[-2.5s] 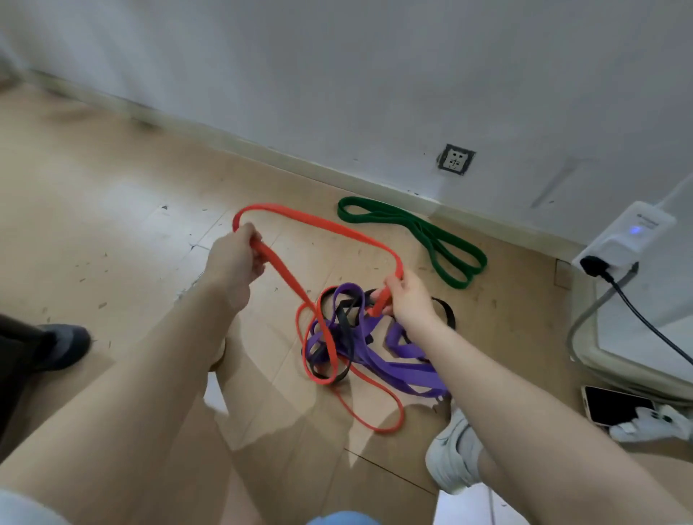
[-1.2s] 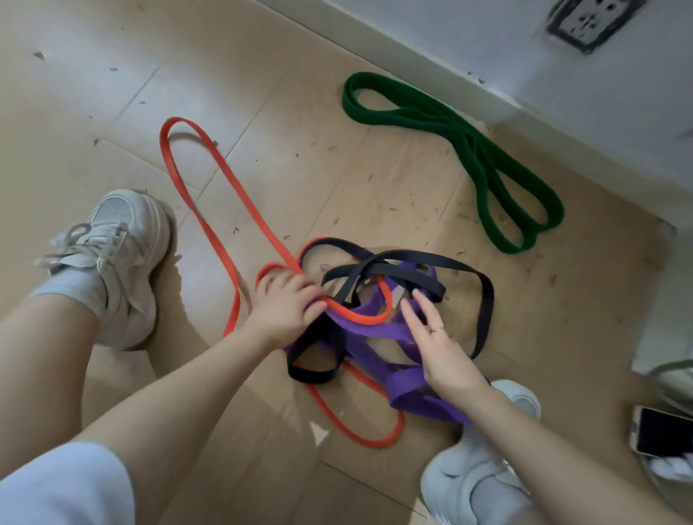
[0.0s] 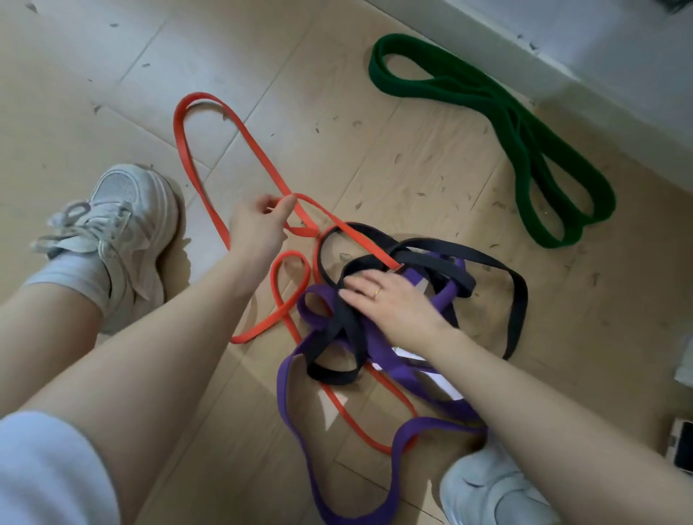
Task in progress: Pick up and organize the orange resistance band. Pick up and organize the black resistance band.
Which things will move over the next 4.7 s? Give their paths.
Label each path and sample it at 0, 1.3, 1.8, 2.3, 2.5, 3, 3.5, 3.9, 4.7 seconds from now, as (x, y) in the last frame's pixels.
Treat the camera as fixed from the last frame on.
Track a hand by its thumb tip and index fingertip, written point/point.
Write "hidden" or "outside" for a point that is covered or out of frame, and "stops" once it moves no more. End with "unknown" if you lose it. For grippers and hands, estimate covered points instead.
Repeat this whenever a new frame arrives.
orange resistance band: (303, 222) outside stops

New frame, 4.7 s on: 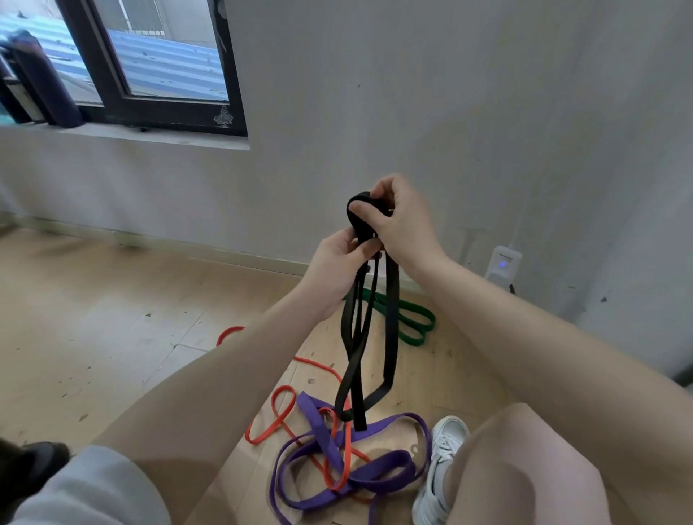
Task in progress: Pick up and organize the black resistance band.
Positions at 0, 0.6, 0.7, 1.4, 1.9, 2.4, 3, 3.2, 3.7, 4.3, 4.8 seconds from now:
black resistance band: (363, 276) (357, 285) (352, 285) (348, 278) (338, 265) (346, 293) (365, 296) (368, 296) (375, 290) (373, 311) (368, 295)
left hand: (375, 237)/(385, 228) (370, 248)/(375, 232) (367, 245)/(368, 231) (359, 224)/(358, 210) (342, 217)/(340, 201) (314, 232)/(315, 235) (345, 333)/(355, 328) (335, 324)/(346, 316) (315, 357)/(317, 349) (298, 272)/(308, 254) (370, 190)/(375, 179)
right hand: (351, 201)/(369, 196) (368, 228)/(370, 208) (365, 227)/(363, 206) (352, 260)/(347, 246) (327, 277)/(322, 265) (339, 284)/(331, 269) (366, 266)/(358, 268) (370, 269)/(364, 271) (389, 257)/(380, 258) (391, 308)/(385, 314) (382, 216)/(369, 225)

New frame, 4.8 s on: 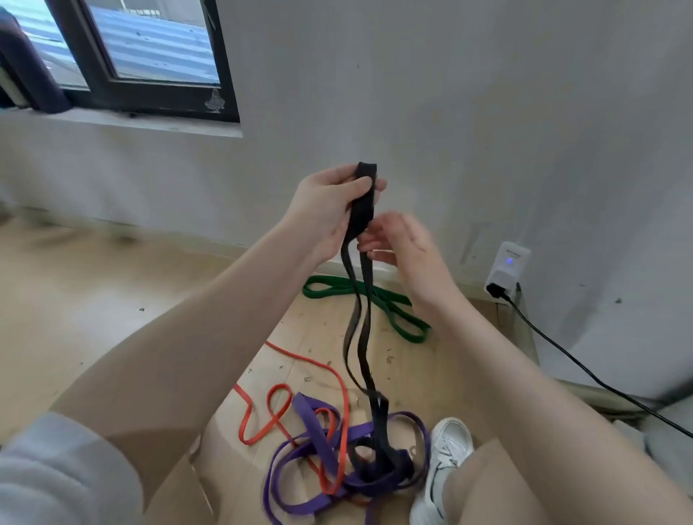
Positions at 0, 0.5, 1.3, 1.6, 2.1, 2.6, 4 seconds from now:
black resistance band: (363, 303) (346, 333) (355, 319) (347, 308) (339, 287) (350, 196) (347, 256)
left hand: (365, 186)/(371, 173) (329, 190)/(336, 180) (356, 249)/(363, 235) (358, 212)/(353, 204) (343, 210)/(361, 204) (338, 145)/(364, 139) (283, 133)/(302, 156)
right hand: (378, 216)/(364, 225) (349, 231)/(350, 214) (360, 232)/(358, 227) (367, 207)/(365, 177) (363, 153)/(353, 157) (349, 64)/(348, 51) (343, 207)/(331, 210)

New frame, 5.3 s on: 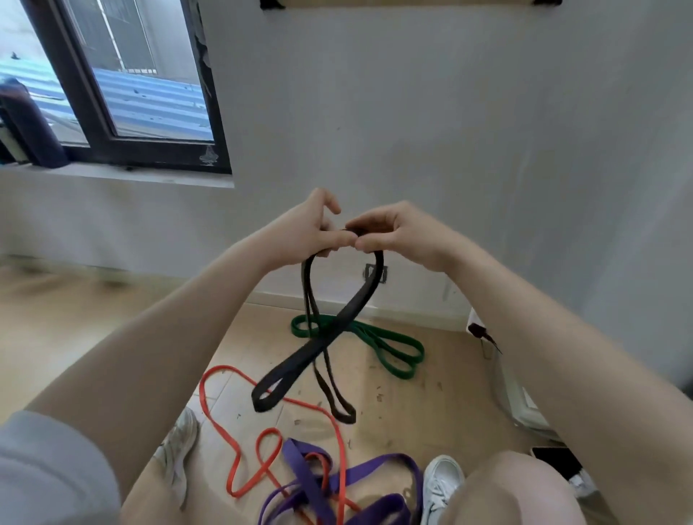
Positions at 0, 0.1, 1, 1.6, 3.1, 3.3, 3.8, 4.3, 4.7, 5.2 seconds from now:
black resistance band: (352, 308) (350, 320) (366, 291) (357, 275) (349, 351) (357, 368) (363, 321) (354, 316) (355, 316) (358, 292)
left hand: (359, 234)/(344, 213) (348, 242)/(338, 241) (361, 271)/(363, 256) (359, 287)/(365, 272) (358, 317)/(350, 295) (353, 309)/(348, 299) (360, 276)/(358, 275) (322, 276)/(320, 275) (335, 283)/(330, 283) (354, 256)/(348, 256)
right hand: (353, 243)/(342, 229) (345, 248)/(332, 232) (360, 283)/(364, 262) (362, 274)/(360, 265) (367, 286)/(371, 288) (352, 288)/(363, 291) (358, 324)/(355, 296) (348, 351)/(356, 330) (368, 342)/(360, 336) (365, 325)/(360, 319)

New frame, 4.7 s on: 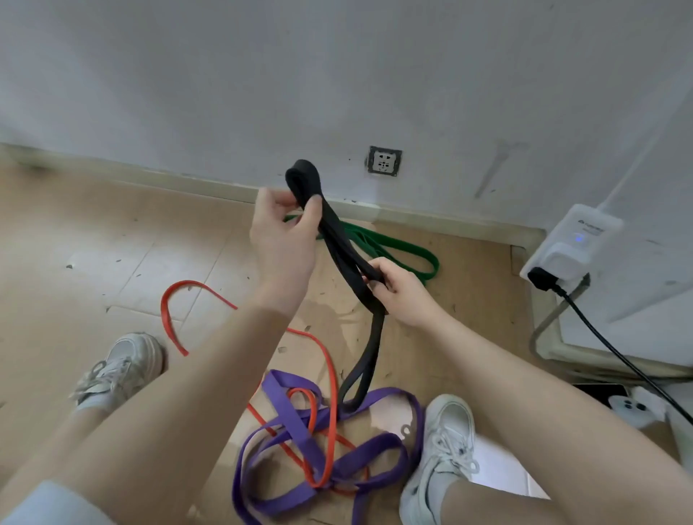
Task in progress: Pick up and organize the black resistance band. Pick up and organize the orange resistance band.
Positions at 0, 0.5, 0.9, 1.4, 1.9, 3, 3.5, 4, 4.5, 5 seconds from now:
orange resistance band: (303, 390) (303, 390) (303, 390) (303, 390) (303, 390) (303, 390) (303, 390) (300, 330) (265, 298) hidden
black resistance band: (349, 258) (356, 225) (378, 255) (383, 266) (331, 259) (335, 266) (337, 258) outside stops
left hand: (312, 196)/(303, 199) (347, 146)/(332, 148) (386, 143)/(359, 151) (389, 128)/(365, 140) (260, 240)/(254, 246) (321, 293)/(336, 271) (317, 284)/(322, 263) (274, 341)/(286, 318) (264, 307)/(272, 275) (119, 140)/(128, 78)
right hand: (369, 284)/(358, 275) (365, 265)/(358, 253) (372, 278)/(369, 251) (346, 278)/(363, 262) (379, 300)/(385, 285) (382, 306)/(381, 280) (381, 310)/(377, 295) (330, 363)/(329, 359) (270, 305)/(259, 299) unknown

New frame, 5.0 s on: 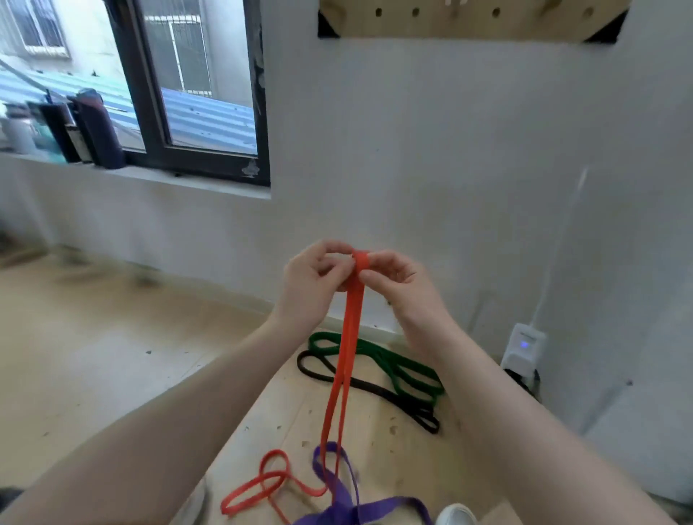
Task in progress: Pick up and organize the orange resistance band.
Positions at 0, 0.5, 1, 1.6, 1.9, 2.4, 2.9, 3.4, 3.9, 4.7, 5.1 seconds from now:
orange resistance band: (351, 319) (370, 312) (375, 338) (336, 354) (346, 325) (330, 345) (332, 348) (349, 336) (336, 353) (332, 353) (355, 333)
left hand: (353, 258)/(357, 249) (385, 284)/(392, 275) (379, 306)/(385, 306) (355, 282)/(356, 278) (349, 233)/(347, 231) (344, 325)/(349, 324) (335, 327)/(337, 323) (337, 325)/(348, 323) (339, 313)/(342, 314) (317, 283)/(320, 285) (311, 261)/(293, 264)
right hand: (356, 273)/(352, 266) (404, 176)/(423, 170) (399, 214)/(406, 214) (351, 288)/(357, 290) (335, 336)/(330, 326) (360, 251)/(358, 255) (380, 261)/(374, 265) (371, 250)/(367, 254) (361, 286)/(333, 313) (332, 325)/(336, 318) (352, 283)/(347, 269)

